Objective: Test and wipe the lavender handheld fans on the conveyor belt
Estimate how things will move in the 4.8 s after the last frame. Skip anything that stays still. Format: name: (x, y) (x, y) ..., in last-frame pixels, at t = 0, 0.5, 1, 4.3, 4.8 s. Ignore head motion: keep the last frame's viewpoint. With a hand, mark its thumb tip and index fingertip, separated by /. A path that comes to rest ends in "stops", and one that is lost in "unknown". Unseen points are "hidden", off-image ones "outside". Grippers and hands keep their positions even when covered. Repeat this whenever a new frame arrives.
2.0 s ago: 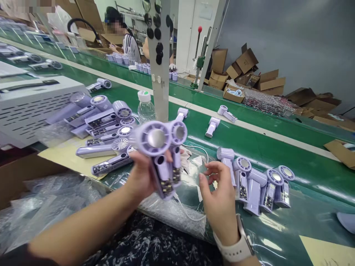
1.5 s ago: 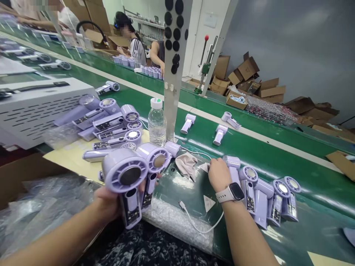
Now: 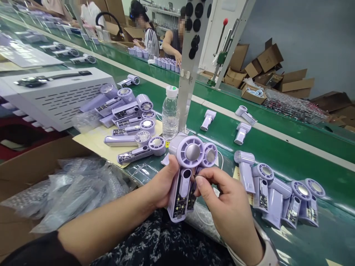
lavender handheld fan: (183, 176) (186, 179) (187, 179) hidden (205, 150)
lavender handheld fan: (203, 166) (208, 164) (214, 164) (276, 117) (259, 112)
lavender handheld fan: (242, 132) (242, 132) (242, 132) (242, 132) (317, 108)
left hand: (171, 155)/(196, 179) (178, 162)/(204, 175) (192, 170)/(203, 178) unknown
right hand: (198, 177)/(196, 190) (200, 180)/(196, 190) (201, 184)/(199, 198) (274, 128)/(277, 126) (252, 147)/(254, 145)

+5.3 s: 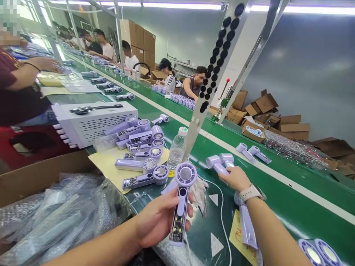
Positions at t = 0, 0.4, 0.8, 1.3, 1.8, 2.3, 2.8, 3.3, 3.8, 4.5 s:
lavender handheld fan: (182, 199) (191, 208) (197, 210) (181, 196) (191, 201) (179, 199) (161, 195) (167, 204) (173, 223) (181, 250)
lavender handheld fan: (228, 163) (219, 189) (221, 199) (194, 192) (201, 190) (192, 192) (176, 191) (185, 203) (190, 225) (198, 263)
lavender handheld fan: (217, 167) (209, 208) stops
small whitish wiping cloth: (200, 196) (200, 196) (200, 196) (200, 196) (200, 196) (200, 196) (200, 196) (212, 175) (212, 191) (205, 209)
white charging cable: (223, 222) (223, 222) (223, 222) (228, 244) (227, 227) (233, 242) (208, 265) stops
left hand: (184, 197)/(192, 193) (194, 197)/(203, 205) (199, 199)/(203, 205) (171, 186)/(187, 199) (178, 198)/(198, 207) (169, 186)/(185, 200) (153, 181)/(170, 199) (162, 186)/(176, 210) unknown
right hand: (220, 174)/(225, 174) (208, 206)/(210, 199) (218, 230)/(212, 209) (181, 233)/(180, 236) (206, 229)/(198, 249) (201, 217)/(195, 209) (210, 189)/(204, 191) (212, 182)/(206, 181) (205, 194)/(199, 190) (197, 223)/(190, 212)

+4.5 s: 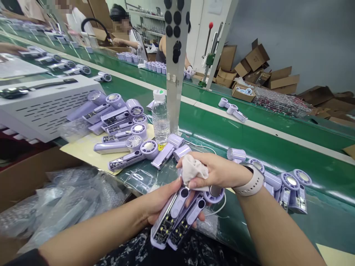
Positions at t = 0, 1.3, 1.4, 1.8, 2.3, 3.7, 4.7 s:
lavender handheld fan: (175, 207) (194, 164) (197, 164) (198, 165) (193, 165) (197, 169) (206, 182)
lavender handheld fan: (195, 211) (233, 186) (232, 186) (231, 185) (229, 191) (223, 191) (244, 202)
small whitish wiping cloth: (193, 169) (221, 163) stops
left hand: (183, 174)/(192, 206) (201, 183)/(205, 165) (202, 182)/(206, 166) (203, 183)/(208, 169) (200, 173)/(201, 165) (203, 167)/(203, 171) (216, 193)/(218, 179)
right hand: (185, 182)/(178, 174) (227, 194)/(219, 186) (226, 194)/(218, 188) (228, 196)/(218, 187) (225, 195)/(216, 189) (221, 194)/(214, 188) (252, 189)/(237, 195)

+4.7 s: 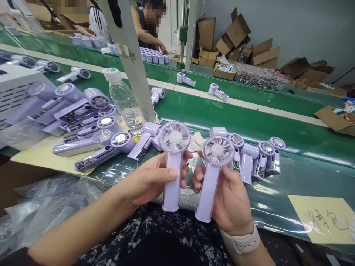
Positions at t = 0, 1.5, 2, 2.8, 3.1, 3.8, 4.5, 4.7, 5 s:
lavender handheld fan: (174, 164) (172, 184) (166, 154) (182, 168) (193, 169) (314, 159) hidden hidden hidden
lavender handheld fan: (213, 176) (209, 193) (249, 165) (224, 167) (209, 180) (327, 165) hidden hidden hidden
lavender handheld fan: (158, 142) (158, 142) (158, 142) (158, 142) (158, 142) (158, 142) (178, 161) (174, 161) (134, 131)
lavender handheld fan: (156, 95) (156, 95) (156, 95) (156, 95) (156, 95) (156, 95) (167, 84) (149, 81) (106, 79)
left hand: (181, 173)/(190, 159) (179, 178)/(180, 172) (169, 124)/(164, 113) (195, 145)/(186, 124) (209, 151)/(197, 131) (182, 133)/(176, 125) (181, 153)/(176, 134) (186, 156)/(182, 144) (151, 128)/(163, 134)
right hand: (221, 162)/(206, 170) (197, 195)/(202, 169) (294, 174)/(274, 142) (230, 165)/(241, 141) (211, 158)/(212, 143) (303, 164)/(327, 153) (180, 112)/(184, 108) (171, 114)/(174, 112) (191, 131)/(184, 131)

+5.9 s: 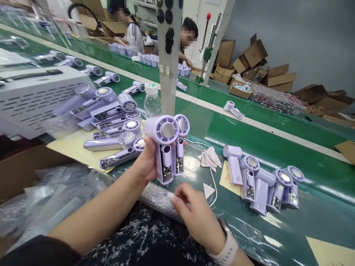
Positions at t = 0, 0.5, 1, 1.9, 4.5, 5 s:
lavender handheld fan: (165, 146) (171, 149) (161, 152) (160, 149) hidden hidden
lavender handheld fan: (180, 142) (190, 145) (187, 149) (184, 147) hidden hidden
white charging cable: (214, 194) (213, 187) (209, 186) (210, 190) (211, 180) (211, 180)
left hand: (146, 134)/(174, 144) (152, 130)/(182, 151) (148, 137)/(179, 154) (146, 135)/(176, 153) unknown
right hand: (171, 199)/(171, 203) (183, 191)/(180, 205) (183, 191)/(179, 206) (181, 194)/(177, 207) (191, 172)/(200, 154) (157, 87)/(161, 81)

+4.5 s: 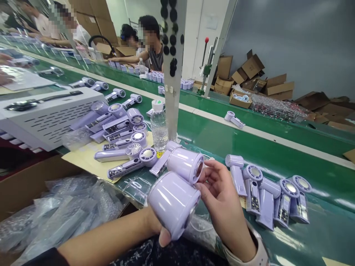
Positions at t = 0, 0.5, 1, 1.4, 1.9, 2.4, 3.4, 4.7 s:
lavender handheld fan: hidden hidden hidden (181, 154) hidden hidden (182, 181) (180, 188)
lavender handheld fan: hidden hidden hidden (222, 136) (258, 123) (244, 116) stops
lavender handheld fan: (301, 197) (301, 197) (301, 197) (301, 197) (301, 197) (301, 197) (200, 181) (198, 196)
small whitish wiping cloth: (209, 168) (209, 168) (209, 168) (209, 168) (209, 168) (209, 168) (217, 168) (223, 164)
right hand: (194, 181)/(202, 164) (163, 105)/(167, 101) (162, 134)/(167, 129) (226, 150)/(225, 151) (257, 124)/(260, 122) (299, 157)/(306, 155) (219, 165)/(216, 158) (210, 160)/(201, 163)

